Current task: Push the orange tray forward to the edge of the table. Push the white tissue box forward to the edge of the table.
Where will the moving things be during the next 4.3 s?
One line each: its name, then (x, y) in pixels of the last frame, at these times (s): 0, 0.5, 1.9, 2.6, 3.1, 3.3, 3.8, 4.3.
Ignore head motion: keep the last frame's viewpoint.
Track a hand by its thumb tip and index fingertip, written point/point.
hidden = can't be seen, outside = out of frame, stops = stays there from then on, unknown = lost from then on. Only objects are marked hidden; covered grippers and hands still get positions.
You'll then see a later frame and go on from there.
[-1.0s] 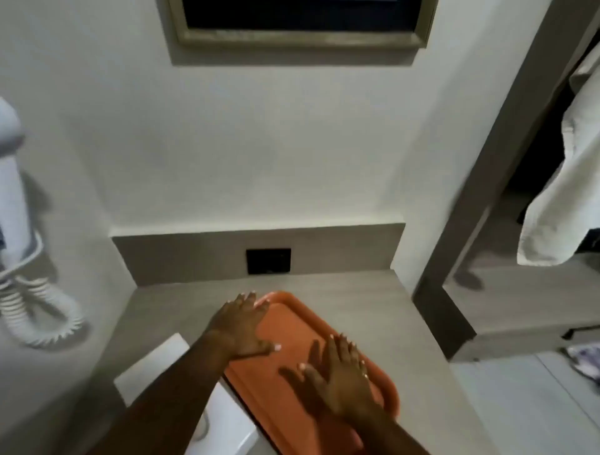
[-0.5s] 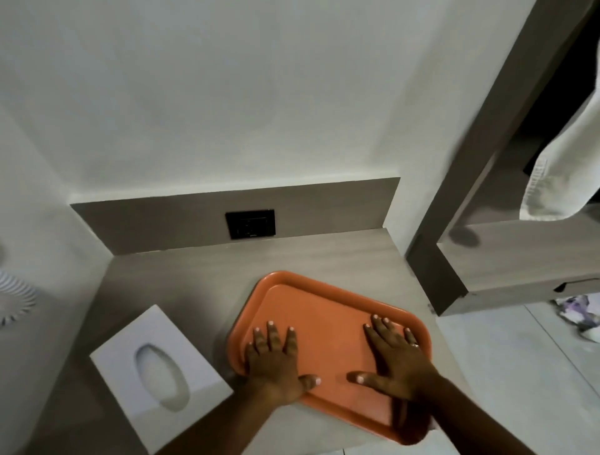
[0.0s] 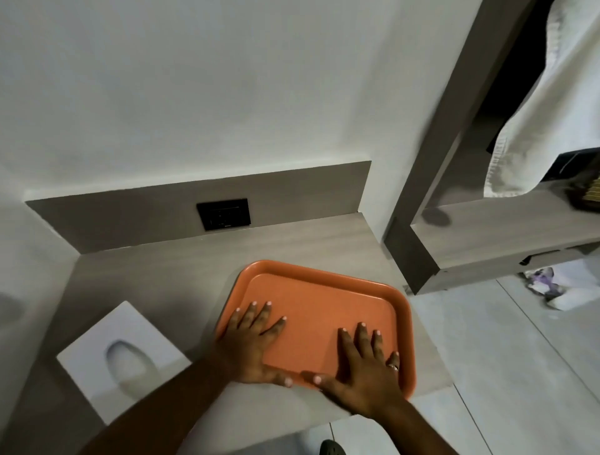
orange tray: (317, 326) (328, 311) (325, 259) stops
white tissue box: (129, 368) (129, 368) (129, 368) (119, 359) (120, 356) (119, 356) (79, 354) (52, 356)
left hand: (290, 383)/(285, 315) (327, 367)/(300, 307) (242, 345)/(190, 324) (180, 409)/(144, 352) (187, 379)/(117, 356) (174, 375)/(116, 354) (121, 375)/(63, 357) (85, 373)/(29, 363)
right hand: (315, 375)/(345, 325) (349, 363)/(358, 303) (233, 299)/(230, 257) (137, 322)/(139, 287) (166, 351)/(139, 300) (154, 356)/(129, 302) (111, 357)/(75, 303) (76, 357)/(40, 305)

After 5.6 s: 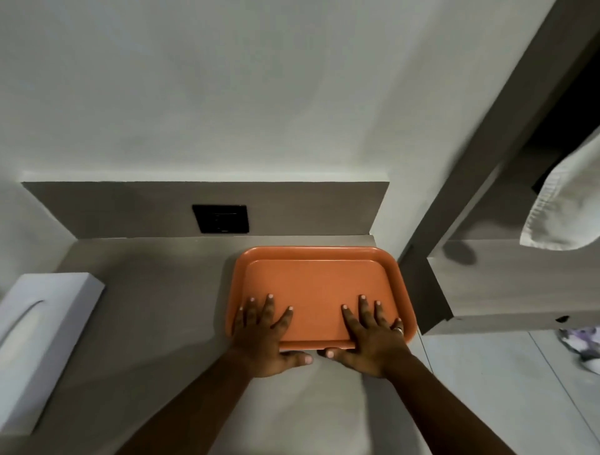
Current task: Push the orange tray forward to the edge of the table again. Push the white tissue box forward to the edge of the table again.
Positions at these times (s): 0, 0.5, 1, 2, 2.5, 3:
orange tray: (319, 296) (314, 276) (317, 268) stops
white tissue box: (30, 340) (30, 340) (30, 340) (58, 323) (91, 274) (85, 272)
left hand: (308, 361)/(290, 305) (310, 322)/(291, 280) (260, 332)/(243, 275) (19, 435)/(27, 351) (72, 341)/(67, 277) (67, 345)/(66, 280)
right hand: (329, 351)/(345, 304) (325, 318)/(339, 279) (281, 325)/(304, 272) outside/(38, 314) (48, 330)/(81, 257) (43, 333)/(74, 259)

